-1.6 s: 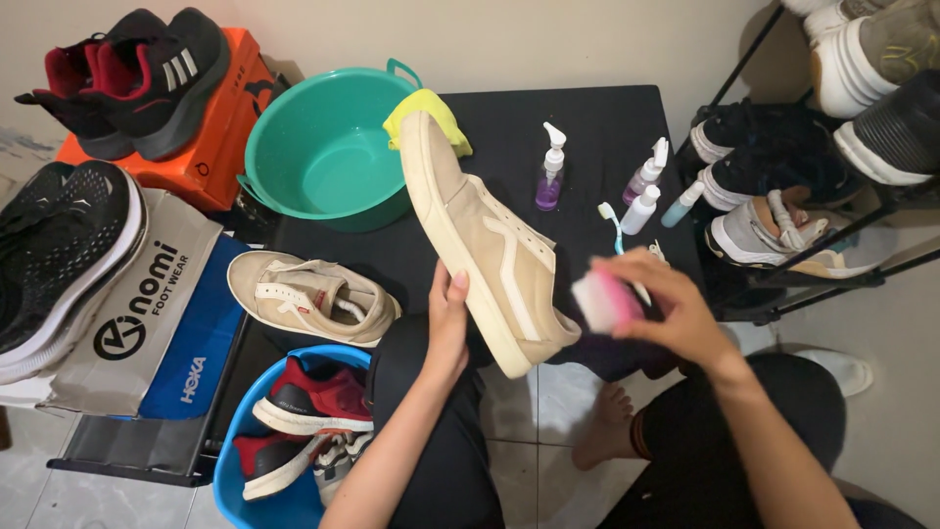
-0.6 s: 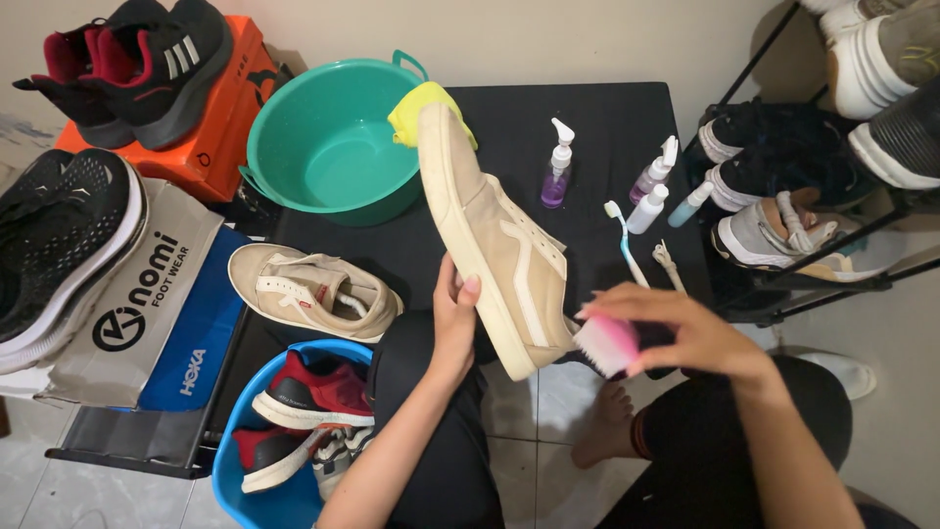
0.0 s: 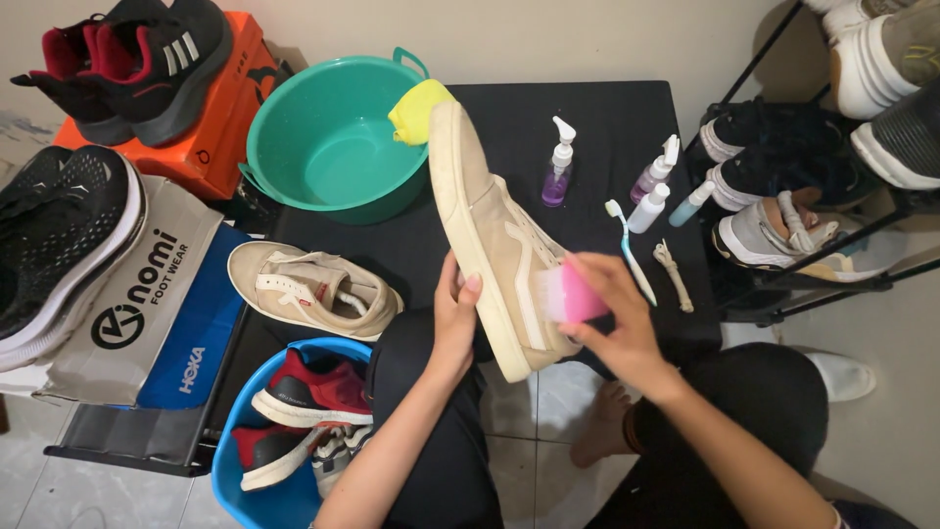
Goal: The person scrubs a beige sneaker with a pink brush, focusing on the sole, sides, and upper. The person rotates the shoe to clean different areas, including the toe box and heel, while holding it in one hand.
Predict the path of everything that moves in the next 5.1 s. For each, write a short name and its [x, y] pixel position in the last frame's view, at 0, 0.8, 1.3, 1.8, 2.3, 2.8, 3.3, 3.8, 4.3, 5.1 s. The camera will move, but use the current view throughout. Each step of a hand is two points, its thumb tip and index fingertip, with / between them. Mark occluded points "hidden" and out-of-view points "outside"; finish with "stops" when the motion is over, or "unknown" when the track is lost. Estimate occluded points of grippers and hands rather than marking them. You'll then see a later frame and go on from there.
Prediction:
beige sneaker with white stripe: [495, 245] [517, 251] [500, 249] [498, 247] [485, 237] [521, 251] [514, 246] [528, 256] [561, 277] [541, 264]
pink scrub brush: [570, 294] [598, 292] [575, 339] [614, 315] [556, 339] [597, 316] [560, 317] [614, 282] [645, 247] [614, 328]
left hand: [473, 269]/[462, 234] [486, 266]/[482, 238] [469, 256]/[476, 240] [465, 257]/[466, 239] [474, 264]/[448, 232] [507, 283]/[479, 242] [524, 288]/[471, 241] [534, 295]/[486, 246] [566, 325]/[519, 258] [547, 315]/[497, 250]
right hand: [555, 329]/[571, 260] [605, 331]/[611, 243] [582, 383]/[566, 301] [619, 365]/[619, 273] [538, 360]/[534, 318] [576, 348]/[606, 279] [551, 337]/[549, 300] [583, 310]/[619, 246] [602, 257]/[673, 220] [613, 351]/[602, 254]

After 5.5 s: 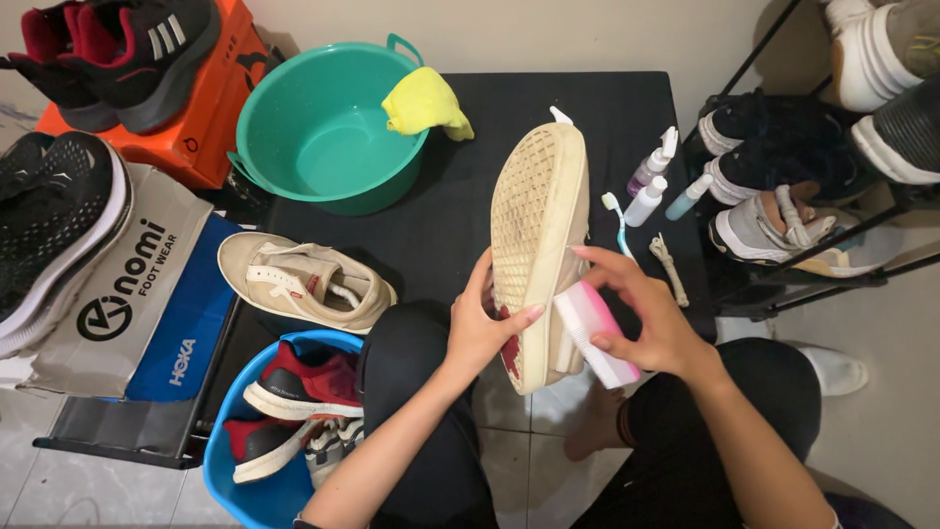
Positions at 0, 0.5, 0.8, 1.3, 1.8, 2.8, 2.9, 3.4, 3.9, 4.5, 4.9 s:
beige sneaker with white stripe: [539, 256] [542, 258] [541, 258] [552, 266] [530, 256] [471, 227] [478, 227] [466, 224] [454, 229] [457, 229] [496, 235]
pink scrub brush: [596, 334] [595, 327] [592, 327] [648, 270] [590, 312] [590, 272] [591, 256] [564, 325] [556, 351] [598, 346] [577, 350]
left hand: [549, 310]/[497, 242] [551, 313]/[498, 241] [552, 311]/[497, 241] [554, 313]/[507, 245] [532, 288]/[491, 242] [479, 255]/[431, 229] [486, 256]/[436, 228] [468, 258]/[423, 226] [436, 247]/[417, 224] [431, 242]/[424, 225] [480, 240]/[473, 227]
right hand: [588, 343]/[582, 252] [580, 338]/[580, 252] [578, 341]/[584, 253] [649, 287]/[707, 203] [580, 343]/[576, 292] [571, 311]/[579, 237] [566, 290]/[586, 216] [556, 357]/[541, 302] [537, 379]/[527, 324] [598, 374]/[570, 313] [562, 365]/[546, 310]

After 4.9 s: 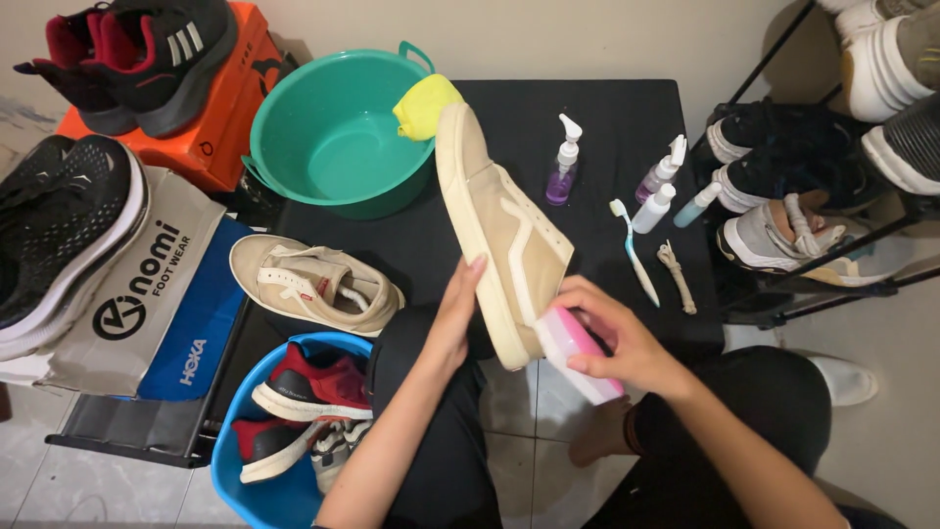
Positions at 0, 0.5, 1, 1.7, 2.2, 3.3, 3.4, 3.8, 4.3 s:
beige sneaker with white stripe: [499, 238] [529, 240] [516, 234] [503, 224] [516, 228] stops
pink scrub brush: [579, 354] [589, 336] [599, 291] [579, 309] [563, 302] [588, 279] [568, 316] [568, 314] [598, 277]
left hand: [483, 243]/[477, 231] [536, 291]/[485, 238] [529, 288]/[480, 226] [502, 272]/[469, 220] [514, 282]/[488, 228] stops
right hand: [564, 369]/[549, 313] [582, 328]/[569, 289] [603, 281]/[608, 225] [566, 334]/[561, 290] [553, 330]/[551, 292] [575, 302]/[577, 261] [557, 342]/[551, 304] [558, 340]/[552, 301] [583, 302]/[587, 255]

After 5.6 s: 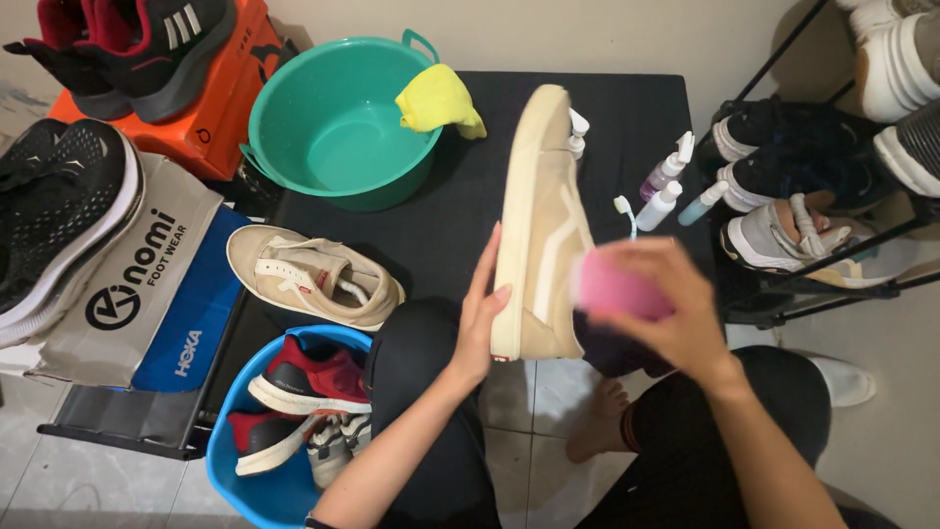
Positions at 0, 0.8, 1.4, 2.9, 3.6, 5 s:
beige sneaker with white stripe: [540, 228] [544, 213] [546, 208] [524, 222] [487, 220] [470, 195]
pink scrub brush: [620, 287] [638, 267] [647, 272] [619, 263] [640, 267] [577, 285]
left hand: [506, 284]/[493, 226] [502, 303]/[490, 235] [502, 312]/[488, 237] [499, 278]/[475, 220] [475, 251]/[430, 210] [517, 268]/[419, 221]
right hand: [599, 318]/[611, 267] [624, 284]/[645, 225] [647, 291]/[661, 225] [596, 294]/[611, 234] [657, 256]/[657, 216] [548, 304]/[589, 250]

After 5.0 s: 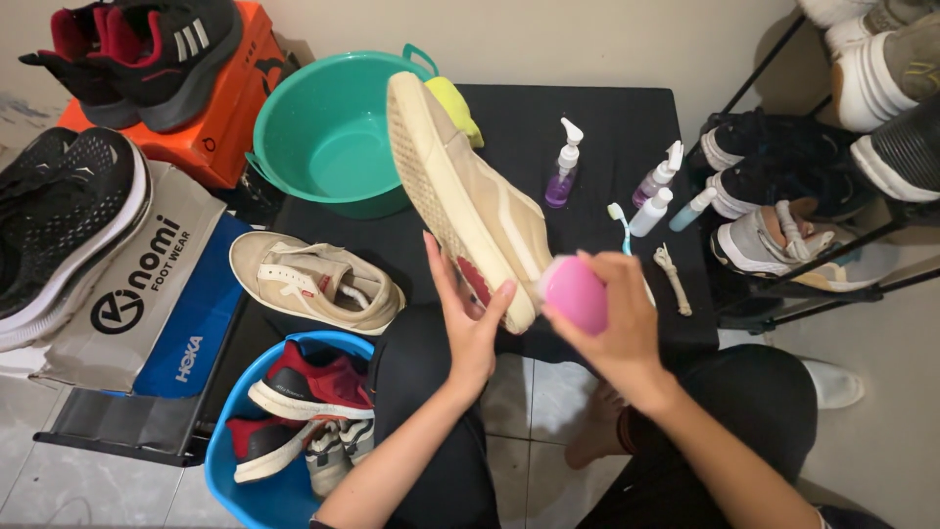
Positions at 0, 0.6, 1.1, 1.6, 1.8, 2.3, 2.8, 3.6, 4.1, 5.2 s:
beige sneaker with white stripe: [470, 206] [455, 211] [443, 217] [433, 216] [436, 218] [445, 217] [451, 207] [453, 202] [446, 202] [442, 203]
pink scrub brush: [574, 294] [594, 276] [590, 274] [598, 266] [568, 316] [568, 314] [577, 296] [588, 306] [574, 305] [600, 274]
left hand: [516, 277]/[419, 231] [500, 277]/[408, 236] [477, 274]/[406, 241] [474, 289]/[403, 252] [484, 291]/[408, 251] [505, 299]/[419, 250] [521, 304]/[433, 252] [525, 305]/[439, 254] [522, 302]/[432, 253] [519, 301]/[425, 255]
right hand: [546, 313]/[586, 261] [573, 276]/[616, 236] [572, 277]/[615, 239] [578, 278]/[630, 233] [536, 345]/[590, 290] [533, 339]/[581, 291] [542, 316]/[592, 274] [566, 315]/[611, 276] [543, 326]/[591, 283] [569, 288]/[618, 259]

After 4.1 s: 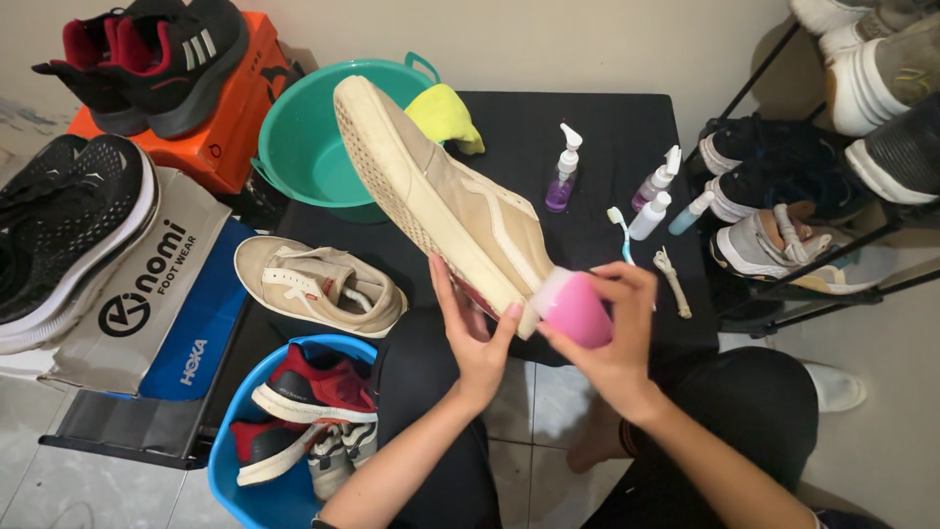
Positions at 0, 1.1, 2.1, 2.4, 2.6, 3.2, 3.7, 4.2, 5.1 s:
beige sneaker with white stripe: [445, 207] [442, 208] [452, 208] [455, 209] [458, 209] [446, 221] [518, 235] [524, 246] [534, 259]
pink scrub brush: [571, 307] [597, 277] [587, 302] [593, 289] [584, 310] [612, 291] [645, 304] [630, 322] [604, 295]
left hand: [520, 304]/[432, 257] [517, 304]/[425, 259] [519, 300]/[427, 254] [517, 301]/[426, 252] [520, 300]/[430, 250] [487, 290]/[411, 248] [500, 317]/[480, 248] [505, 280]/[488, 247] [509, 277]/[505, 232]
right hand: [540, 328]/[588, 286] [566, 291]/[614, 262] [559, 317]/[609, 281] [568, 296]/[612, 268] [556, 326]/[607, 291] [656, 261]/[594, 248] [693, 272]/[614, 257] [699, 326]/[589, 306] [626, 268]/[581, 259]

